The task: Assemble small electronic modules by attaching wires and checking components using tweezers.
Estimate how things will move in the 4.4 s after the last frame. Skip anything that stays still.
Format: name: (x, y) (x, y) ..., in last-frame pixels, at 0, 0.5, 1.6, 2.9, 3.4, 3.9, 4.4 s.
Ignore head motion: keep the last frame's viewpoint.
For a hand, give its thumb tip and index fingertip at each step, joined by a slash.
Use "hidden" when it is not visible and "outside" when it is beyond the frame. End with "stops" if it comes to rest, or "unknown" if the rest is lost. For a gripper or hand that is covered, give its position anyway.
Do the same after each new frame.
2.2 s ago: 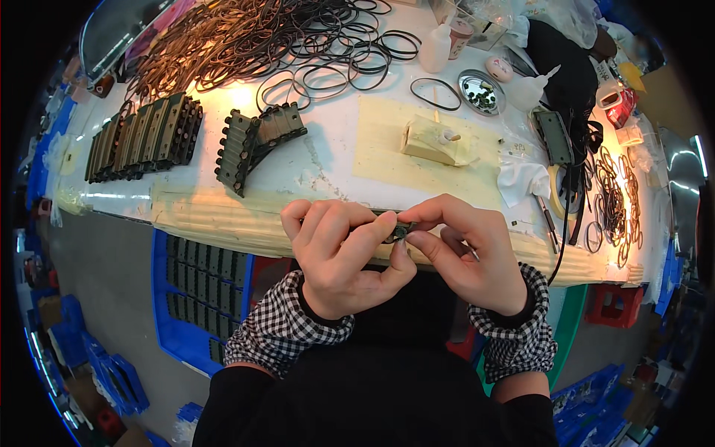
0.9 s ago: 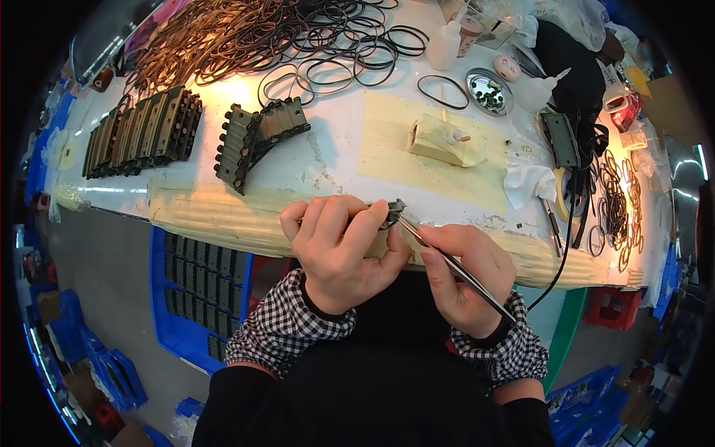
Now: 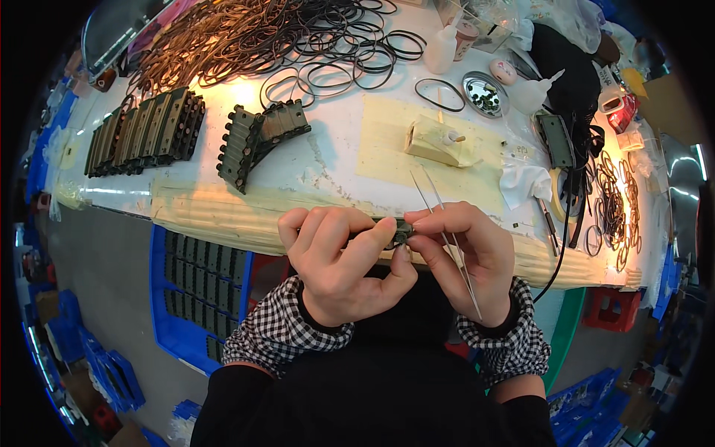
dark green plastic module: (395, 230) (389, 226) (386, 224) (410, 170) stops
metal tweezers: (452, 246) (479, 239) (463, 262) (534, 170) (505, 182) (523, 185) (516, 187)
thin glue applicator stick: (458, 139) (458, 139) (458, 139) (483, 133) (442, 171) (470, 137) (450, 165)
left hand: (386, 249)/(389, 225) (386, 246)/(383, 226) (389, 242)/(380, 223) (400, 190)/(401, 166) (405, 194)/(408, 168) stops
right hand: (416, 240)/(420, 226) (442, 244)/(448, 214) (421, 259)/(427, 238) (500, 140)/(507, 133) (467, 152)/(462, 151) (491, 133)/(493, 130) (480, 152)/(480, 148)

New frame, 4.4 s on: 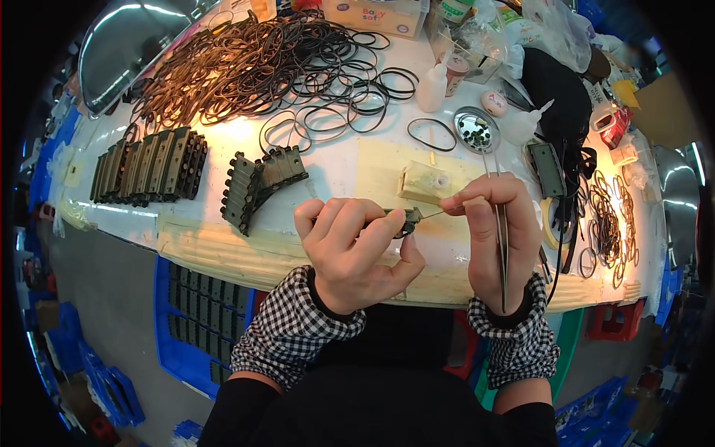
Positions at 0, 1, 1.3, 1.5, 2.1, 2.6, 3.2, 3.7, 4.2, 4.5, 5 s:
dark green plastic module: (404, 220) (403, 220) (405, 249) (416, 264) (415, 274) (401, 257) (173, 269) (136, 271) (123, 297) (116, 313) (107, 339)
metal tweezers: (500, 231) (474, 208) (531, 241) (523, 265) (501, 276) (525, 235) (491, 219) (496, 227) hidden hidden hidden
thin glue applicator stick: (438, 213) (447, 178) (479, 209) (462, 248) (445, 261) (473, 191) (441, 175) stops
left hand: (400, 239)/(398, 218) (394, 241)/(397, 217) (385, 243)/(387, 229) (394, 241)/(401, 240) (393, 250)/(400, 250) (388, 255)/(387, 243) (165, 277)/(162, 273) (128, 272)/(127, 274) outside (193, 443)/(208, 443) (105, 332)/(101, 340)
right hand: (466, 199)/(467, 194) (456, 179)/(463, 175) (492, 213)/(498, 203) (480, 237)/(483, 225) (450, 250)/(462, 245) (498, 181)/(498, 182) (472, 171)/(473, 156) (485, 174)/(482, 168) (494, 179)/(491, 184) (486, 174)/(486, 179) (498, 184)/(492, 182)

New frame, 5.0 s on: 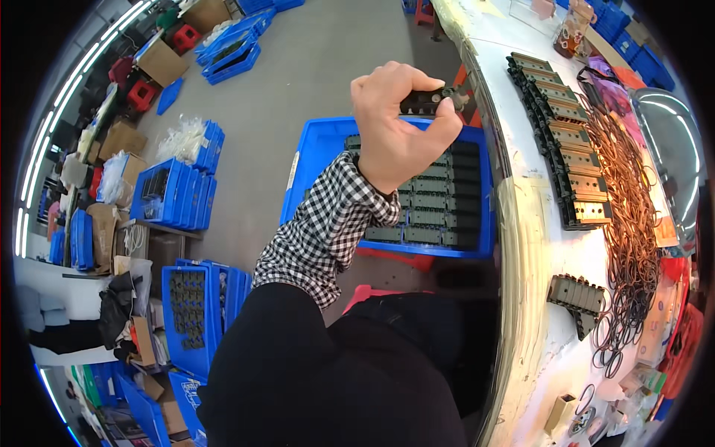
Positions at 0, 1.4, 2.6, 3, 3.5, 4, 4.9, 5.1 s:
dark green plastic module: (430, 102) hidden (561, 390) (553, 400) stops
metal tweezers: hidden outside (550, 430) (542, 437) outside stops
left hand: (439, 101)/(428, 90) (184, 175)/(181, 190) (546, 391)/(566, 386) (541, 400)/(560, 396) stops
right hand: outside/(573, 446) outside (556, 402)/(577, 400) (547, 409)/(563, 408) (549, 429)/(567, 429) (543, 424)/(550, 429) (541, 420)/(548, 426) (540, 419)/(546, 426)

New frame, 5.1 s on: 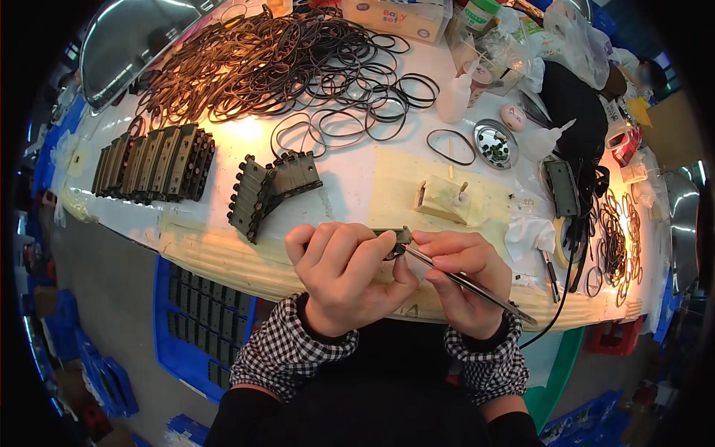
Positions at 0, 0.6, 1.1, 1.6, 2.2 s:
dark green plastic module: (394, 240) (392, 240) (396, 248) (395, 252) (397, 256)
metal tweezers: (469, 284) (496, 290) (455, 264) (452, 272) (451, 274)
left hand: (398, 254)/(389, 239) (392, 257)/(386, 241) (397, 262)/(390, 245) (391, 267)/(386, 252) (390, 272)/(389, 253)
right hand: (418, 274)/(435, 264) (438, 266)/(457, 258) (415, 256)/(424, 247) (412, 263)/(421, 256) (414, 264)/(420, 259)

